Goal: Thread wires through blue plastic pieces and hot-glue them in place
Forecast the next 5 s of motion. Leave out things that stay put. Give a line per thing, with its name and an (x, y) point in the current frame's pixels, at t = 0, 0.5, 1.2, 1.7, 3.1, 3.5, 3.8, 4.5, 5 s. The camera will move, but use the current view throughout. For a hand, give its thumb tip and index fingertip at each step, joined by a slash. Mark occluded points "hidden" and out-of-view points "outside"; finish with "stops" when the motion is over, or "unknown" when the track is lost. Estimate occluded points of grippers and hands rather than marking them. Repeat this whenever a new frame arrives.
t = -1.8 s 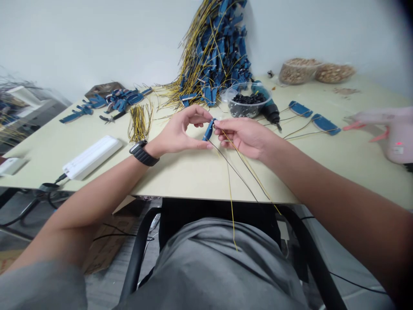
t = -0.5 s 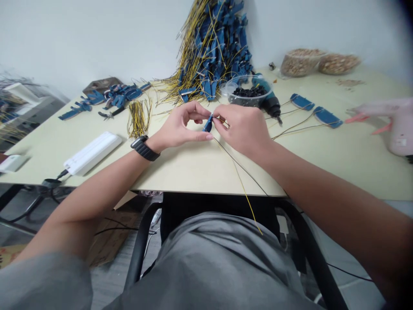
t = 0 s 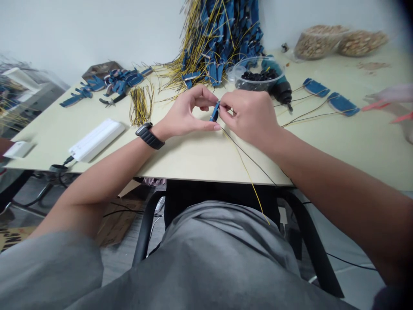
blue plastic piece with yellow and black wires: (215, 112) (214, 113) (215, 113) (215, 114) (217, 106) (215, 101) (212, 100) (213, 104) (214, 107)
left hand: (217, 137)/(213, 104) (219, 141)/(215, 101) (219, 142)/(215, 101) (219, 141)/(217, 102) (218, 127)/(218, 95) (215, 108)/(218, 94) (211, 101)/(217, 92) (212, 117)/(216, 96) (215, 124)/(216, 100)
right hand: (211, 115)/(224, 115) (216, 106)/(220, 111) (217, 105)/(222, 106) (216, 105)/(223, 108) (219, 104)/(220, 98) (219, 101)/(219, 94) (215, 100)/(217, 94) (215, 104)/(223, 103) (222, 105)/(221, 109)

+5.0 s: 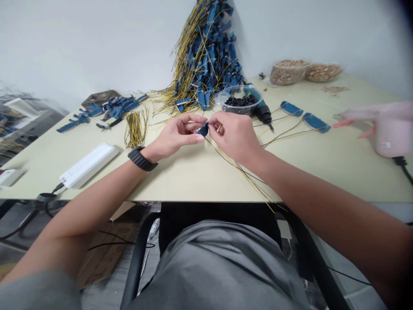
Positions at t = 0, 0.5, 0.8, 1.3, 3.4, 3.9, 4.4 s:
blue plastic piece with yellow and black wires: (203, 130) (206, 133) (206, 132) (206, 132) (185, 132) (182, 140) (178, 144)
pink hot glue gun: (384, 120) (384, 120) (384, 120) (384, 120) hidden hidden (263, 69)
left hand: (204, 146)/(205, 123) (207, 158)/(204, 124) (209, 160)/(206, 123) (210, 161)/(208, 122) (170, 135)/(190, 130) (164, 135)/(188, 140) (158, 140)/(182, 142)

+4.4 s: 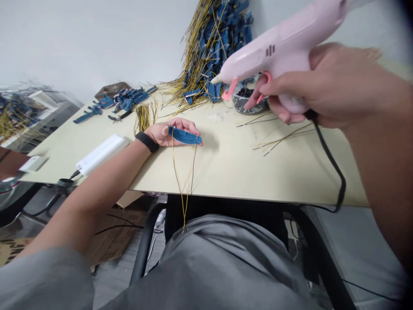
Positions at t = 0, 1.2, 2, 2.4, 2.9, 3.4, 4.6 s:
blue plastic piece with yellow and black wires: (185, 137) (188, 166) (189, 166) (201, 161) (203, 160) (204, 151) (210, 140)
pink hot glue gun: (284, 53) (269, 81) (328, 76) outside outside outside outside
left hand: (166, 132)/(190, 136) (170, 183)/(198, 167) (170, 185)/(200, 167) (185, 185)/(212, 160) (190, 185)/(214, 159) (196, 177)/(212, 147) (207, 168)/(217, 133)
right hand: (249, 94)/(266, 102) (248, 111)/(252, 114) (290, 105)/(290, 106) (393, 138)/(409, 116) unknown

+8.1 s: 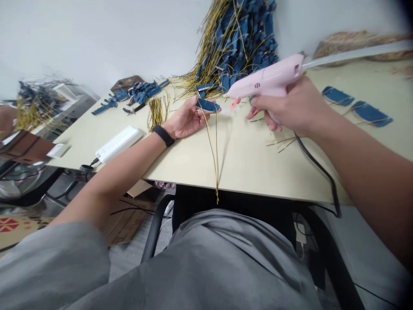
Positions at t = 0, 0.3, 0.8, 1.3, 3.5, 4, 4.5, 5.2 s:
blue plastic piece with yellow and black wires: (208, 106) (210, 107) (211, 108) (212, 109) (217, 115) stops
pink hot glue gun: (270, 82) (265, 85) (265, 88) (263, 91) (271, 95) stops
left hand: (205, 86)/(211, 101) (204, 85)/(213, 100) (205, 82)/(214, 103) (207, 85)/(214, 103) (213, 95)/(215, 109) (216, 95)/(217, 111) (217, 98)/(217, 111) (221, 101)/(216, 112)
right hand: (252, 108)/(249, 107) (249, 109)/(247, 109) (247, 112)/(247, 108) (248, 113)/(246, 112) (251, 119)/(249, 111) (251, 121)/(255, 123) (252, 120)/(255, 125) (255, 120)/(255, 126)

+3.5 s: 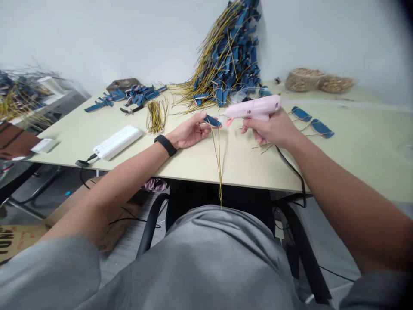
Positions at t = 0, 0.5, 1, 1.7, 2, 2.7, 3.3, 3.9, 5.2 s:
left hand: (211, 104)/(211, 116) (214, 105)/(213, 118) (214, 107)/(213, 118) (217, 110)/(212, 119) (218, 110)/(214, 119) (216, 108)/(213, 120) (217, 109)/(216, 120) (217, 109)/(215, 120) (216, 112)/(212, 122)
right hand: (241, 126)/(240, 119) (241, 128)/(244, 130) (241, 127)/(244, 131) (244, 127)/(244, 132) (235, 131)/(241, 127) (241, 131)/(243, 127) (242, 131)/(248, 132) (243, 132)/(251, 133) (240, 130)/(244, 131)

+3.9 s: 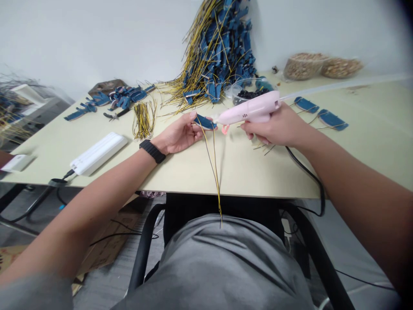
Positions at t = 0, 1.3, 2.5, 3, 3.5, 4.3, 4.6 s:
blue plastic piece with yellow and black wires: (205, 123) (206, 124) (207, 128) (207, 129) (208, 131) stops
pink hot glue gun: (254, 109) (256, 107) (266, 95) (260, 100) (252, 105) stops
left hand: (209, 107)/(208, 120) (208, 111)/(205, 122) (207, 116)/(210, 126) (204, 124)/(210, 126) (206, 128)/(212, 127) (203, 123)/(213, 128) (200, 121)/(214, 129)
right hand: (241, 131)/(251, 132) (237, 129)/(242, 130) (237, 122)/(241, 118) (231, 126)/(236, 124) (225, 132)/(240, 136) (226, 133)/(242, 136) (226, 133)/(242, 134)

